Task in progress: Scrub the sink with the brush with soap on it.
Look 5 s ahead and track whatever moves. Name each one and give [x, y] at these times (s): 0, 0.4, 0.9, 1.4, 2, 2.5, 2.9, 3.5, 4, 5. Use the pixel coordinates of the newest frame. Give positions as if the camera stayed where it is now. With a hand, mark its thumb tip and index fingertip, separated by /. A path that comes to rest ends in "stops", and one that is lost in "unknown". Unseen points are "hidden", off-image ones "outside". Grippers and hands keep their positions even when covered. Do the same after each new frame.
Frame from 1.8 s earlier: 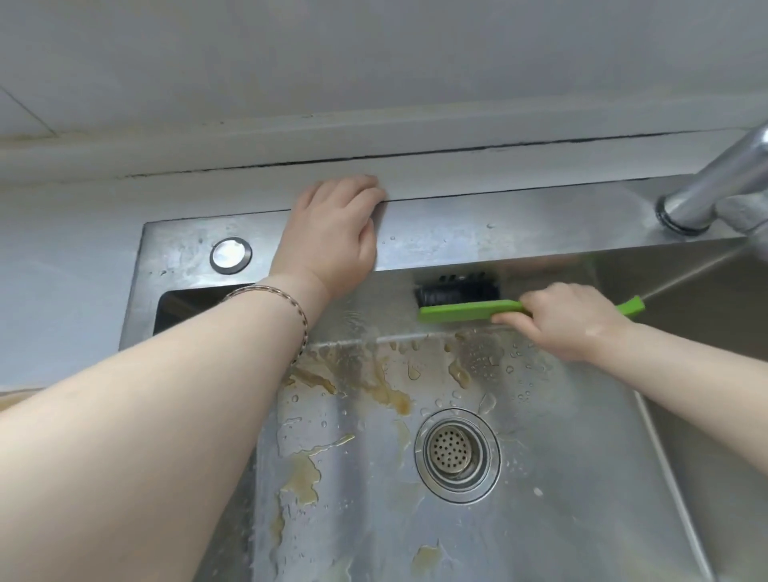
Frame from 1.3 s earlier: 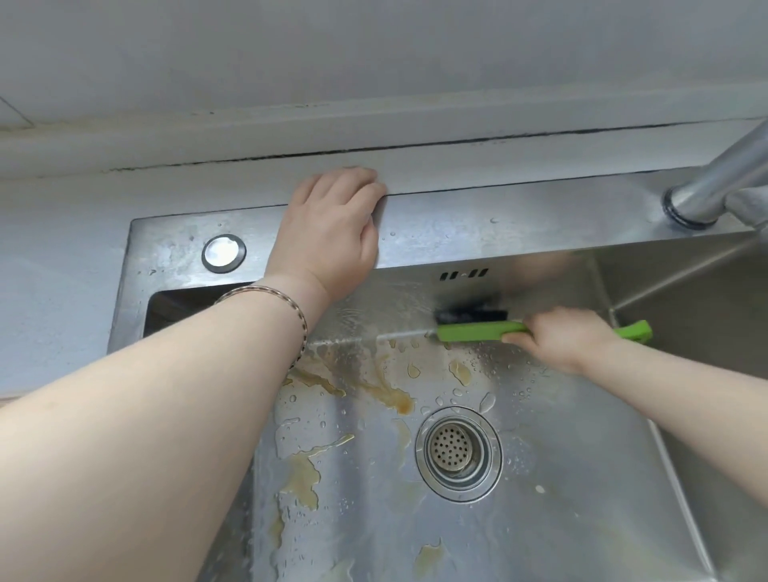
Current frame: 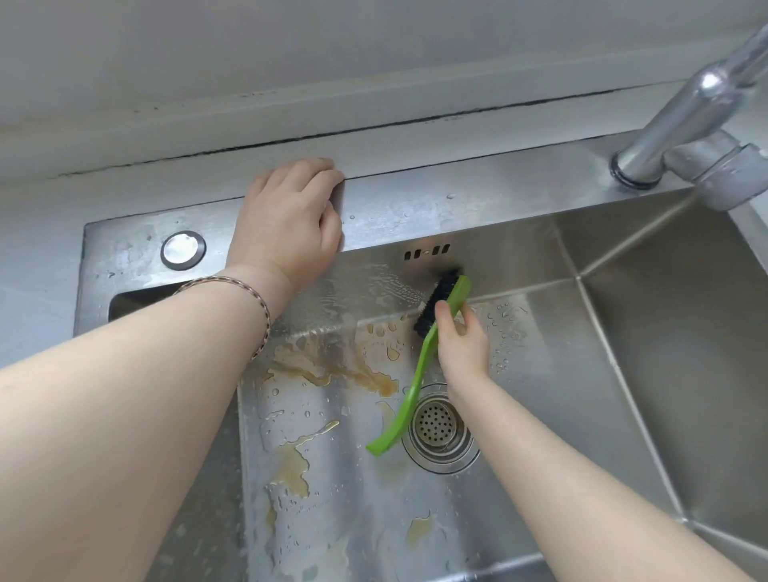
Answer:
green scrub brush with black bristles: [427, 348] [338, 330] [376, 326] [367, 333] [409, 321] [433, 325] [443, 315] [493, 284] [507, 291] [527, 287]
left hand: [325, 199]/[333, 182] [321, 203]/[329, 185] [325, 206]/[331, 189] [326, 204]/[330, 190] [327, 204]/[326, 194] [326, 208]/[327, 196] [459, 181]/[455, 165] [509, 184]/[512, 167] [504, 189]/[508, 169] [504, 191]/[506, 167]
right hand: [440, 299]/[448, 293] [352, 302]/[366, 315] [396, 282]/[406, 295] [428, 286]/[409, 312] [464, 291]/[435, 316] [486, 277]/[462, 310] [505, 259]/[486, 284] [568, 236]/[539, 257] [585, 214]/[562, 242] [610, 242]/[574, 265]

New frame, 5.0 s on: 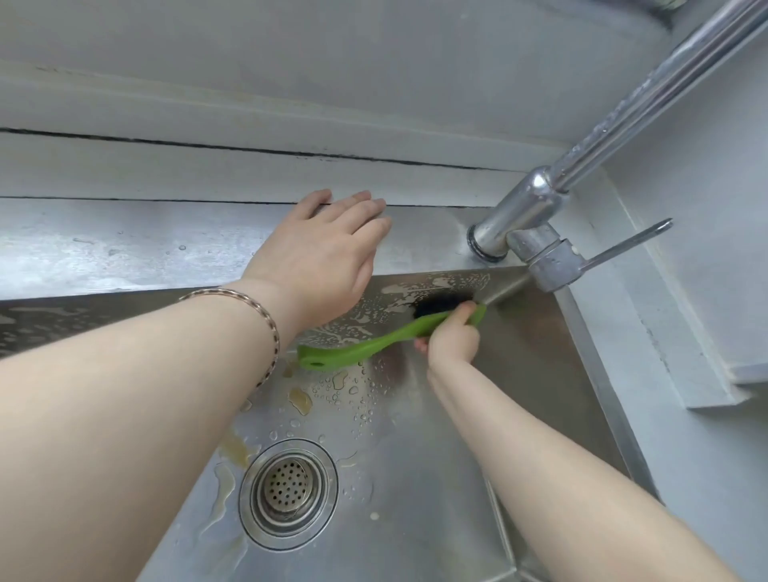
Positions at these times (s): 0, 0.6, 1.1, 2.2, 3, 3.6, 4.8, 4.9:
green scrub brush with black bristles: [397, 336] [356, 359] [322, 362] [351, 371] [324, 461] outside hidden outside
left hand: [368, 243]/[376, 219] [368, 243]/[377, 220] [368, 242]/[377, 219] [365, 247]/[372, 227] [230, 311]/[249, 286] unknown
right hand: [470, 301]/[441, 318] [415, 328]/[387, 352] [384, 315]/[358, 342] [409, 326]/[385, 353] [242, 406]/[304, 379] unknown

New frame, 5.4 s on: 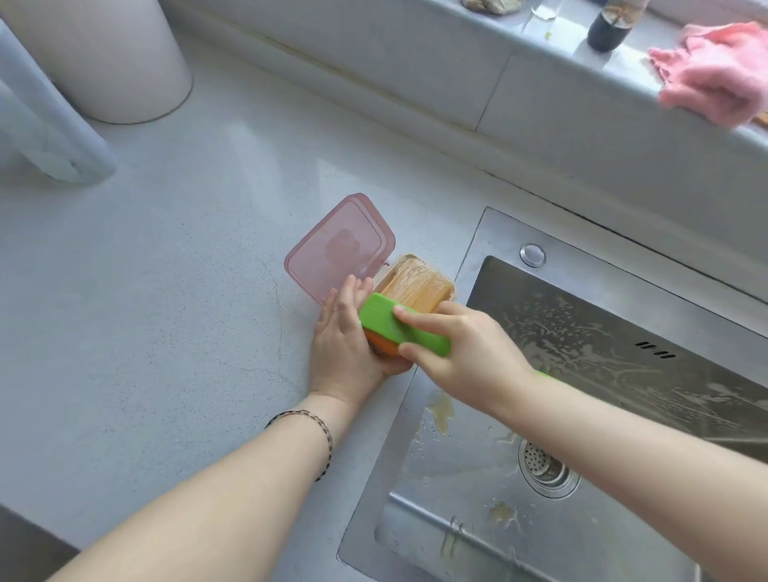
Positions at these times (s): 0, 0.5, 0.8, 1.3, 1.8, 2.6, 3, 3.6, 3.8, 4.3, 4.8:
green scrub brush with black bristles: [430, 337] [466, 286] [474, 273] [723, 438] outside outside outside outside outside outside outside
left hand: [420, 346]/[355, 273] [429, 344]/[355, 272] [424, 349]/[358, 270] [535, 368]/[516, 359] outside/[747, 472] [757, 468]/[730, 464] [747, 461]/[721, 458] [659, 446]/[642, 448] [642, 451]/[629, 457] [667, 468]/[647, 470] [626, 472]/[610, 471]
right hand: [398, 342]/[389, 300] [431, 280]/[427, 239] [449, 269]/[449, 235] [704, 415]/[708, 465] outside outside outside outside outside outside outside

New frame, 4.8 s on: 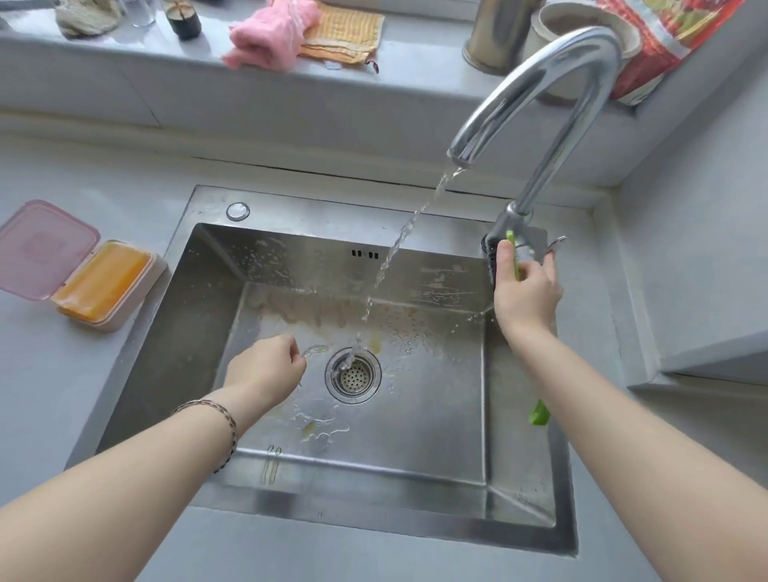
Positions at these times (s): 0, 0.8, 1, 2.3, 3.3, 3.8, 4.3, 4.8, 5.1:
green scrub brush with black bristles: [516, 300] [276, 464] [197, 463] [227, 450] [170, 458] [206, 461] [258, 464] [235, 466] [238, 462]
left hand: [293, 348]/[293, 353] [156, 373]/[174, 370] [156, 374]/[176, 369] [137, 368]/[168, 354] [132, 362]/[163, 344] [133, 362]/[165, 346] [143, 383]/[169, 377] [164, 419]/[181, 412] [171, 418]/[182, 408]
right hand: [503, 242]/[497, 284] [238, 441]/[239, 448] [181, 442]/[179, 445] [203, 447]/[212, 435] [157, 449]/[150, 442] [191, 453]/[174, 447] [236, 457]/[232, 453] [223, 454]/[221, 450] [219, 452]/[217, 450]

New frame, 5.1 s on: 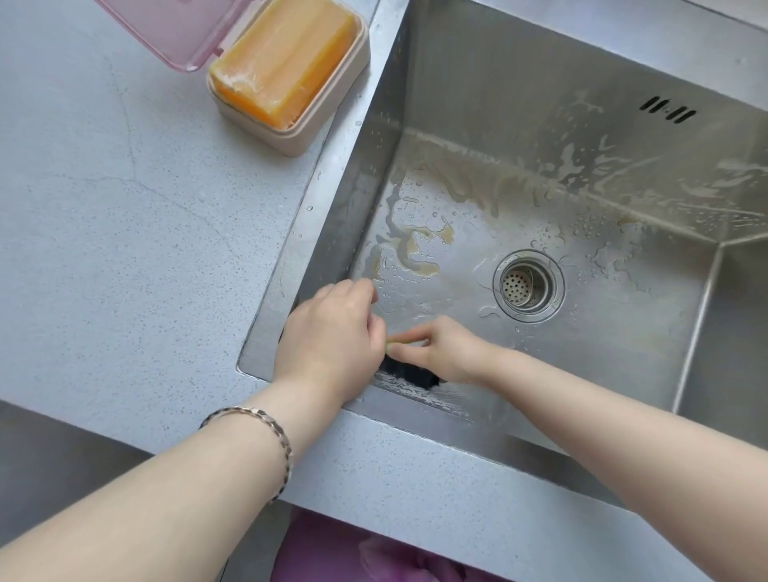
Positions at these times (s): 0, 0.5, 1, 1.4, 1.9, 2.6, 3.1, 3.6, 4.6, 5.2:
green scrub brush with black bristles: [415, 368] [453, 370] [460, 371] [539, 400] [490, 390] [502, 404] [522, 413] [619, 442] [506, 389] [593, 420]
left hand: [365, 305]/[370, 292] [363, 326]/[368, 321] [365, 316]/[370, 321] [386, 305]/[392, 294] [420, 323]/[422, 309] [423, 324]/[424, 314] [417, 323]/[423, 311] [482, 343]/[475, 339] [492, 341]/[482, 335] [493, 346]/[486, 331]
right hand: [394, 351]/[383, 346] [430, 358]/[424, 361] [440, 360]/[435, 353] [515, 387]/[506, 378] [477, 381]/[463, 371] [481, 393]/[465, 383] [502, 398]/[479, 384] [587, 424]/[567, 419] [486, 378]/[471, 368] [574, 411]/[562, 401]

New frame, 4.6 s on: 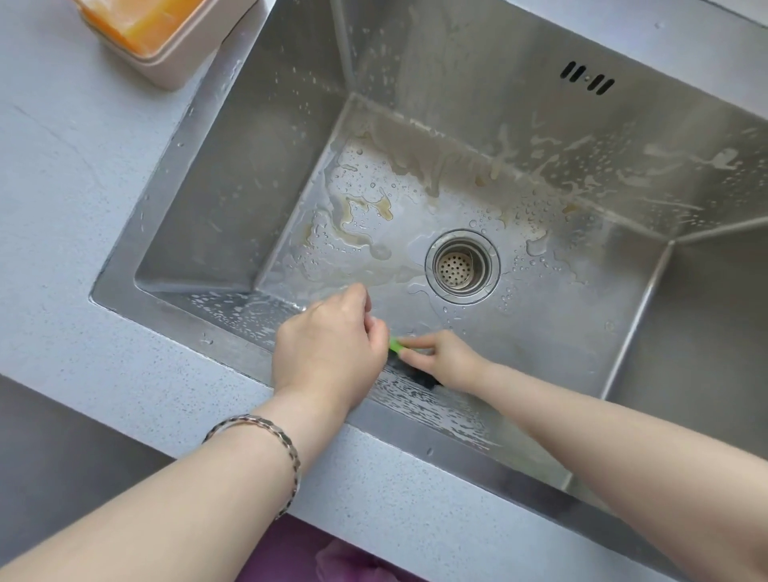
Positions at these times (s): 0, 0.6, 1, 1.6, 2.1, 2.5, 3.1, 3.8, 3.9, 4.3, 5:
green scrub brush with black bristles: [418, 366] [505, 406] [520, 426] [576, 461] [537, 435] [581, 400] [522, 308] [607, 487] [548, 439] [575, 472] [640, 507]
left hand: [369, 302]/[365, 297] [369, 307]/[372, 294] [394, 318]/[394, 313] [399, 316]/[397, 305] [399, 316]/[401, 305] [506, 233]/[534, 271] [646, 184]/[620, 242] [613, 474]/[637, 468] [568, 444]/[584, 434] [580, 471]/[606, 462] [639, 498]/[662, 490]
right hand: [397, 352]/[389, 342] [485, 395]/[480, 385] [498, 407]/[487, 399] [541, 433]/[520, 424] [513, 415]/[502, 409] [586, 259]/[565, 283] [728, 357]/[709, 363] outside outside outside outside

